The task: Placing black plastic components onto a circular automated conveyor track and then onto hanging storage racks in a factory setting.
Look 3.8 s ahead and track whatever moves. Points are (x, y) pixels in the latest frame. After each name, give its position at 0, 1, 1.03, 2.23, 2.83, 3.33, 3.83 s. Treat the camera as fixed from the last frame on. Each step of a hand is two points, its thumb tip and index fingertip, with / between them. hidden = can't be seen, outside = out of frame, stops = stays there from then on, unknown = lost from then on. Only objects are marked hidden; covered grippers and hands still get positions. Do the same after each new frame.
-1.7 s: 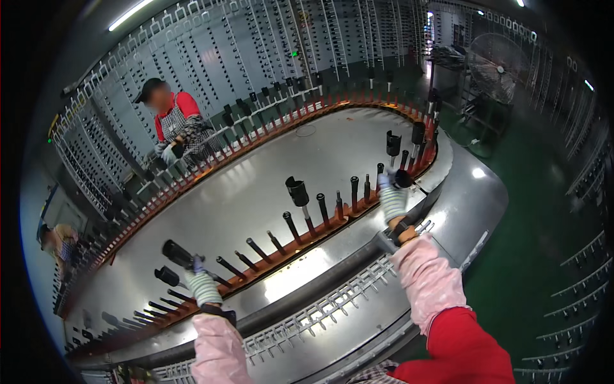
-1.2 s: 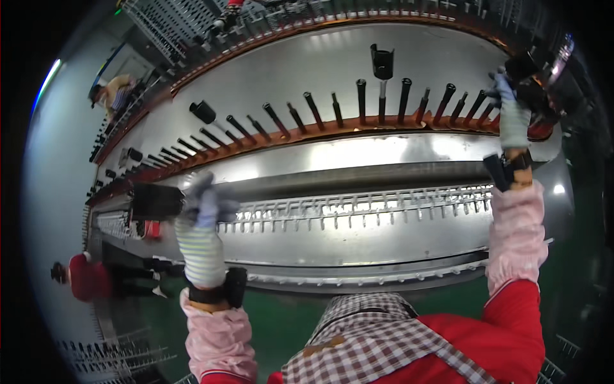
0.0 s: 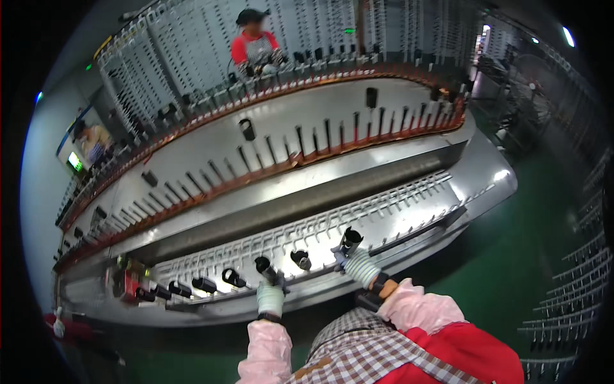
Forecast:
black plastic cup-shaped part: (264, 266) hidden hidden hidden (297, 276) stops
black plastic cup-shaped part: (351, 239) hidden hidden (346, 257) stops
black plastic cup-shaped part: hidden (384, 103) (384, 103) (424, 38) (449, 188) (450, 181) hidden
black plastic cup-shaped part: hidden (410, 101) (410, 101) (492, 125) (470, 186) (470, 169) (492, 158)
left hand: (282, 275)/(279, 283) (392, 119)/(385, 119) (392, 118)/(386, 118) (425, 58)/(418, 58) (458, 188)/(453, 188) (463, 180)/(457, 183) (490, 123)/(485, 124)
right hand: (335, 255)/(333, 253) (440, 161)/(433, 154) (444, 156)/(438, 149) (479, 126)/(476, 124) (468, 186)/(464, 182) (472, 179)/(468, 175) (493, 154)/(488, 150)

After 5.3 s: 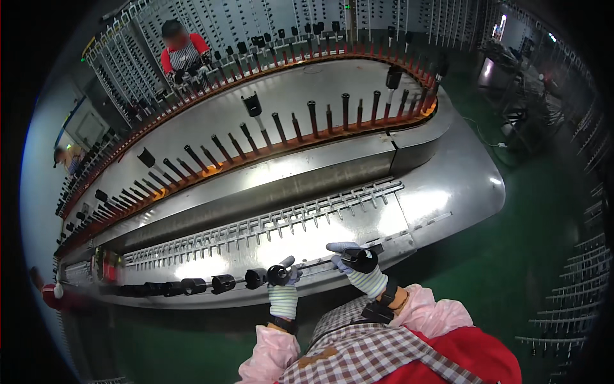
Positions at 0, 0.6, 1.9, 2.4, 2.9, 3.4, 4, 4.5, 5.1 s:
black plastic cup-shaped part: (278, 276) (343, 237) hidden (406, 168) (406, 168) hidden hidden hidden hidden
black plastic cup-shaped part: (361, 259) (382, 220) hidden (429, 164) (429, 164) hidden hidden hidden hidden
black plastic cup-shaped part: hidden hidden (476, 103) (485, 111) (438, 201) (408, 166) hidden hidden hidden
black plastic cup-shaped part: hidden hidden (466, 84) (467, 93) (434, 173) hidden hidden hidden hidden
long metal peg rack: (312, 264) (312, 264) (384, 230) (389, 223) (408, 197) (437, 174) (500, 197) (584, 122) hidden
left hand: (291, 266)/(289, 257) (352, 239)/(349, 236) (349, 233)/(352, 231) (351, 228)/(352, 229) (382, 207)/(376, 207) (347, 193)/(345, 197) (427, 83)/(425, 85) (565, 205)/(562, 208) unknown
right hand: (337, 261)/(333, 248) (372, 237)/(371, 227) (469, 99)/(470, 99) (460, 105)/(452, 103) (434, 181)/(428, 182) (409, 183)/(409, 183) (460, 196)/(456, 193) (515, 291)/(513, 289) (542, 299)/(543, 298)

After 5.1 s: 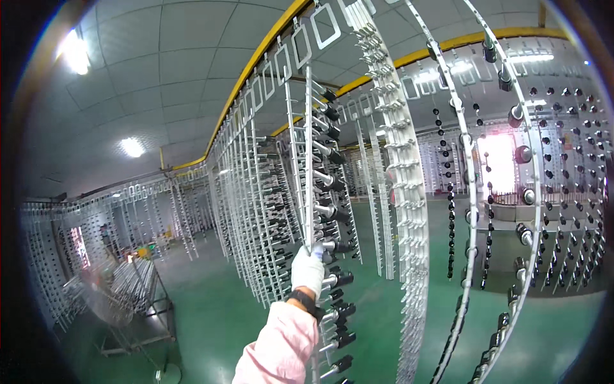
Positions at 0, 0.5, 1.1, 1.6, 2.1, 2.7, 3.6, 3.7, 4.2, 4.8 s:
long metal peg rack: (311, 235) (245, 240) hidden hidden hidden hidden hidden hidden hidden hidden
bundle of metal peg racks: hidden hidden hidden hidden hidden (134, 274) (132, 275) (132, 275) (137, 282) (134, 259)
left hand: (321, 243)/(325, 250) (319, 270)/(320, 264) (188, 352)/(189, 355) (172, 313)/(175, 316) (149, 285)/(153, 288) (132, 289)/(134, 294) (136, 290)/(135, 292) (137, 291)/(135, 293) (140, 292)/(138, 293) (132, 274)/(132, 272)
right hand: outside outside/(316, 383) (237, 318)/(237, 319) (210, 297)/(210, 300) (184, 273)/(184, 275) (129, 274)/(127, 273) (129, 280)/(126, 283) (129, 279)/(127, 283) (133, 258)/(128, 257) (142, 259)/(139, 263)

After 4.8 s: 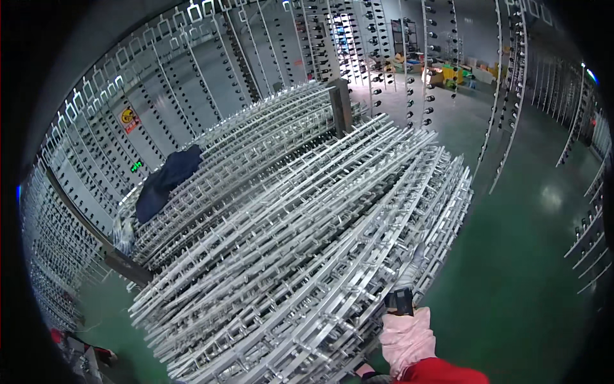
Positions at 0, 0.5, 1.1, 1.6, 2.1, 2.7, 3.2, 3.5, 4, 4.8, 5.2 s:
bundle of metal peg racks: (355, 283) (370, 256) (385, 266) (247, 354) outside hidden hidden hidden hidden hidden hidden
right hand: (429, 244)/(408, 235) (417, 273)/(398, 270) (409, 295)/(396, 298) (409, 294)/(380, 299) (358, 332)/(326, 333) unknown

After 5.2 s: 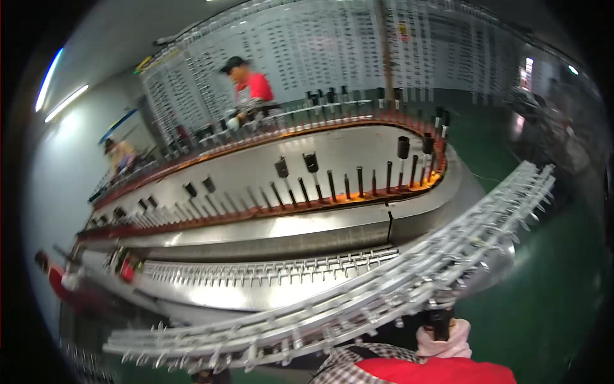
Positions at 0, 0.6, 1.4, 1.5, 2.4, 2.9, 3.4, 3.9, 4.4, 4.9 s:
bundle of metal peg racks: (360, 307) (312, 279) (299, 263) (207, 264) stops
long metal peg rack: hidden hidden (304, 278) (299, 289) (238, 303) (234, 307) (361, 314) stops
black plastic cup-shaped part: hidden hidden hidden hidden (175, 202) (175, 202) (175, 202) (163, 205) (155, 221) (155, 231)
black plastic cup-shaped part: hidden hidden hidden hidden hidden hidden (136, 215) (136, 215) (125, 223) (105, 218)
left hand: (177, 357)/(179, 343) (141, 288)/(134, 278) (157, 279)/(152, 271) (160, 279)/(155, 271) (187, 295)/(195, 294) (185, 296)/(197, 304) (137, 228)/(137, 226) (120, 224)/(121, 225) (126, 229)/(126, 229) (111, 218)/(114, 217)
right hand: (469, 274)/(443, 261) (297, 282)/(286, 269) (308, 262)/(312, 256) (309, 271)/(310, 267) (334, 286)/(336, 283) (345, 287)/(347, 286) (165, 242)/(168, 233) (150, 217)/(153, 213) (141, 226)/(142, 223) (142, 231)/(145, 229)

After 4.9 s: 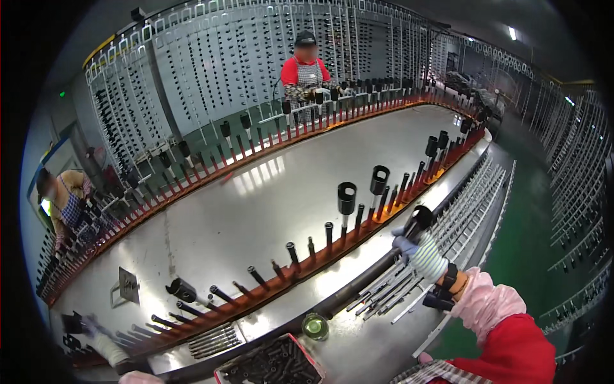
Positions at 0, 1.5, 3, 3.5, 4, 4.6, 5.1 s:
black plastic cup-shaped part: (418, 222) (477, 139) (503, 202) (482, 199) (492, 194) hidden hidden
black plastic cup-shaped part: (73, 324) (472, 343) (475, 241) (459, 243) (483, 227) hidden hidden
black plastic cup-shaped part: hidden (444, 326) (468, 241) (468, 241) (468, 241) hidden hidden
black plastic cup-shaped part: hidden (460, 110) (488, 206) (488, 206) (488, 206) hidden hidden
black plastic cup-shaped part: hidden hidden (431, 142) (431, 142) (431, 142) (444, 159) (471, 136)
black plastic cup-shaped part: hidden hidden (473, 124) (473, 124) (473, 124) (460, 129) (468, 130)
left hand: (85, 318)/(89, 313) (453, 303)/(437, 304) (473, 243)/(466, 248) (463, 249)/(457, 252) (405, 185)/(391, 188) (437, 160)/(431, 162) (454, 131)/(446, 133)
right hand: (398, 241)/(394, 235) (466, 137)/(456, 135) (496, 205)/(487, 208) (478, 211)/(471, 213) (489, 186)/(483, 185) (439, 149)/(432, 145) (449, 143)/(449, 142)

